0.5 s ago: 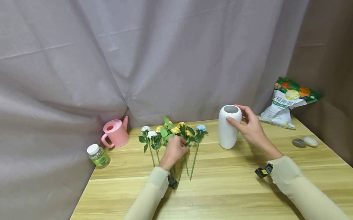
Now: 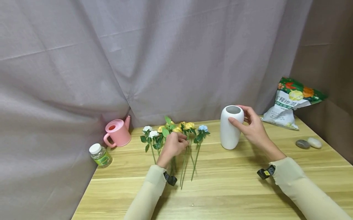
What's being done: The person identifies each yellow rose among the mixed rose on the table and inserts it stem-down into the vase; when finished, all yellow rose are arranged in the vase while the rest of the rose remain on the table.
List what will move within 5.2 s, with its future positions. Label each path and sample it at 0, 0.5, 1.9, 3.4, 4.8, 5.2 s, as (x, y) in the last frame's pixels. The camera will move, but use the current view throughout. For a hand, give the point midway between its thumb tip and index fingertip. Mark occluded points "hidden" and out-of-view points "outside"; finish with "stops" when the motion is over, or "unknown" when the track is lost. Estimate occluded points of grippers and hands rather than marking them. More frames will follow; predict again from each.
yellow rose: (188, 148) (184, 146) (184, 148) (188, 143) (175, 112) (180, 94)
left hand: (194, 139) (191, 137) (192, 144) (190, 143) (181, 113) (189, 94)

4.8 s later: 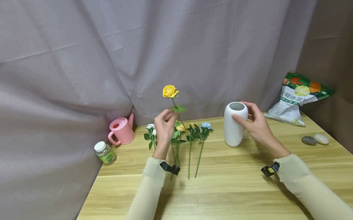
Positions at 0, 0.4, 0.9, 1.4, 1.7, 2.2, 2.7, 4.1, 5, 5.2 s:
yellow rose: (178, 110) (182, 92) (202, 80) (225, 94) (235, 93) (241, 99) (238, 98) stops
yellow rose: (191, 145) (191, 145) (191, 145) (191, 145) (191, 145) (191, 145) (191, 145) (191, 143) (190, 121) (191, 115)
left hand: (184, 110) (192, 91) (210, 81) (230, 97) (236, 102) (236, 102) (212, 111) (197, 140) (196, 125) (199, 116)

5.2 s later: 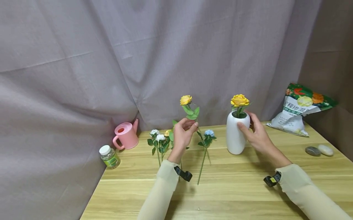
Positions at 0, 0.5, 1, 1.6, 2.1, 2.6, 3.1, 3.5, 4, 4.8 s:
yellow rose: (195, 121) (199, 99) (206, 86) (217, 91) (226, 96) (227, 98) (230, 101) (233, 104) stops
left hand: (202, 122) (210, 102) (217, 89) (229, 100) (236, 108) (232, 104) (236, 103) (239, 110) (236, 107) (228, 116)

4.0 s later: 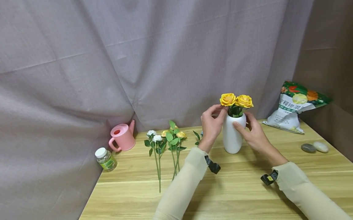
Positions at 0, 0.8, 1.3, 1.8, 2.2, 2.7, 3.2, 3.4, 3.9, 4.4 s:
yellow rose: (171, 149) (171, 149) (171, 149) (171, 149) (171, 149) (172, 149) (172, 148) (173, 146) (173, 142) (174, 137)
left hand: (232, 106) (225, 115) (189, 125) (177, 140) (178, 145) (178, 147) (178, 143) (178, 142) (177, 140) (178, 135)

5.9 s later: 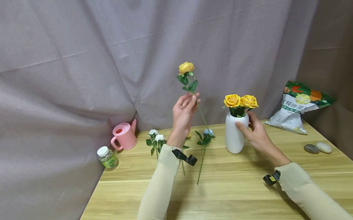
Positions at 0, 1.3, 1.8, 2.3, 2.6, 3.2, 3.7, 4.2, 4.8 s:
yellow rose: (192, 92) (213, 91) (221, 97) (222, 98) (223, 99) (228, 99) (228, 100) (225, 102) (230, 102)
left hand: (200, 96) (222, 96) (232, 105) (234, 106) (234, 108) (238, 109) (239, 105) (236, 108) (239, 108)

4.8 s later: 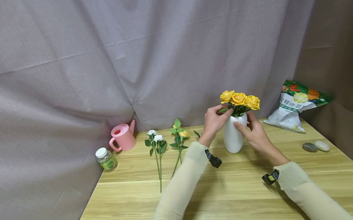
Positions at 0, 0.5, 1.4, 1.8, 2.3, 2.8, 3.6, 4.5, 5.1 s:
yellow rose: (178, 142) (178, 142) (178, 142) (178, 142) (179, 144) (180, 142) (183, 131) (191, 118) (189, 95)
left hand: (237, 108) (230, 109) (182, 131) (186, 141) (185, 142) (184, 138) (189, 130) (197, 120) (202, 100)

